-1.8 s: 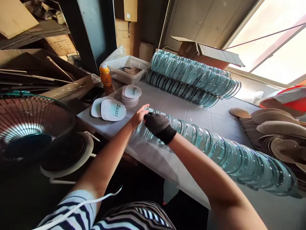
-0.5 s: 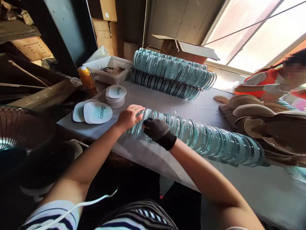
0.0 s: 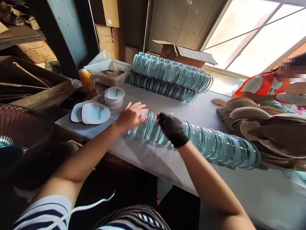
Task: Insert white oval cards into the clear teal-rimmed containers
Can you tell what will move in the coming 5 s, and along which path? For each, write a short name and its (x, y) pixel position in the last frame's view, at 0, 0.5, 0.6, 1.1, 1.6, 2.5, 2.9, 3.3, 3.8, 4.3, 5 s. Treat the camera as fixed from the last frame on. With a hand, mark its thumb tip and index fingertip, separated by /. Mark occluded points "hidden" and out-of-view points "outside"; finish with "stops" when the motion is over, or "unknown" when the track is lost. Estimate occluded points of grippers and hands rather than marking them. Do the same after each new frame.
left hand: (146, 117)/(148, 111) (150, 122)/(154, 115) (150, 122)/(154, 115) (151, 122)/(154, 115) (166, 130)/(169, 119) (176, 135)/(178, 121) (177, 136)/(180, 124) (177, 136)/(178, 123) (172, 134)/(174, 122) (183, 140)/(185, 125) (180, 143)/(182, 127)
right hand: (155, 122)/(154, 120) (157, 116)/(156, 115) (156, 123)/(154, 122) (152, 147)/(151, 150) (169, 117)/(165, 115) (183, 121)/(180, 117) (180, 121)/(173, 119) (183, 133)/(179, 135) (184, 147)/(179, 144) (186, 123)/(182, 122) (185, 145)/(182, 144)

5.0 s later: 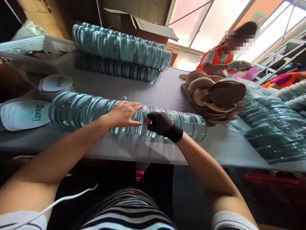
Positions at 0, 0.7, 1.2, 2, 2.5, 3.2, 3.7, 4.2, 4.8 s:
left hand: (142, 123)/(143, 107) (154, 126)/(157, 108) (153, 127)/(156, 110) (163, 132)/(167, 113) (162, 132)/(167, 115) (163, 132)/(167, 115) (166, 132)/(170, 115) (176, 136)/(180, 118) (176, 136)/(179, 118)
right hand: (148, 123)/(146, 123) (161, 108)/(157, 105) (163, 118)/(158, 116) (173, 113)/(170, 108) (167, 116)/(165, 115) (175, 125)/(170, 125) (176, 142)/(171, 138) (183, 116)/(179, 115) (177, 152)/(173, 150)

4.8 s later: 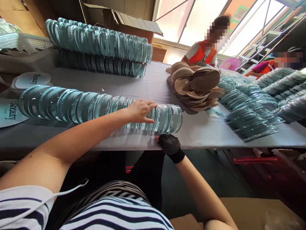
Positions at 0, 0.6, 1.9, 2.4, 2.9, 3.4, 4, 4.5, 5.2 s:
stack of white oval cards: (9, 112) (9, 112) (9, 112) (6, 107) (109, 108) (135, 117) (160, 94) (169, 92) (169, 96)
white oval card: hidden hidden hidden hidden hidden hidden (186, 103) (190, 126) (173, 123)
left hand: (155, 121)/(158, 105) (165, 123)/(170, 108) (19, 101)/(11, 93) (4, 105)/outside (94, 109)/(99, 106) (132, 119)/(134, 115) (163, 94)/(162, 89) (168, 91)/(167, 86) (169, 95)/(167, 91)
right hand: (159, 138)/(157, 137) (174, 105)/(170, 105) unknown

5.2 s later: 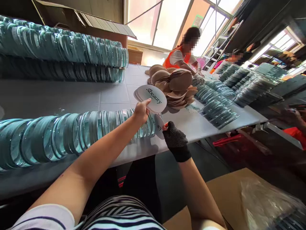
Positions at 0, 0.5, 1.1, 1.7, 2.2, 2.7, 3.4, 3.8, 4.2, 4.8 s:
stack of white oval cards: (151, 99) (151, 98) (150, 102) (138, 95) (139, 96) (137, 96) (131, 98) (116, 94) stops
white oval card: hidden hidden (159, 104) (160, 138) (149, 129) hidden hidden hidden hidden hidden
white oval card: hidden hidden hidden hidden hidden hidden (141, 97) (147, 140) (136, 126) (132, 127)
left hand: (150, 98)/(148, 94) (151, 98)/(151, 95) (155, 106)/(155, 104) (137, 94)/(135, 90) (137, 96)/(135, 92) (136, 96)/(134, 92) (131, 102)/(132, 101) (114, 94)/(111, 90) (113, 94)/(111, 92) (113, 96)/(111, 93)
right hand: (162, 124)/(165, 124) (158, 124)/(156, 124) (168, 104)/(171, 96) (169, 137)/(169, 132) (155, 128)/(156, 129) (145, 132)/(143, 129) (145, 110)/(147, 104) (153, 144)/(154, 136) (139, 130)/(142, 129) (136, 129)/(137, 131)

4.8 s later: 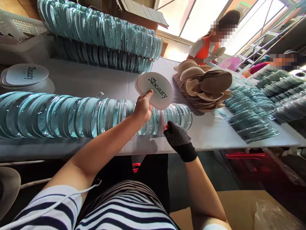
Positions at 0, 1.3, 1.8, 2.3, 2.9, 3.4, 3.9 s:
stack of white oval cards: (154, 90) (159, 92) (142, 84) (141, 86) (142, 86) (143, 87) (144, 92)
white oval card: hidden hidden (185, 119) (150, 118) (145, 117) hidden hidden
left hand: (151, 89)/(149, 86) (158, 93)/(158, 92) (139, 84)/(136, 80) (135, 84)/(131, 79) (137, 85)/(134, 80) (142, 86)/(140, 83) (142, 94)/(142, 93)
right hand: (165, 126)/(164, 127) (171, 101)/(182, 86) (190, 127)/(196, 124) (152, 124)/(155, 121) (148, 126)/(145, 118) (154, 115)/(150, 114) (155, 105)/(156, 99)

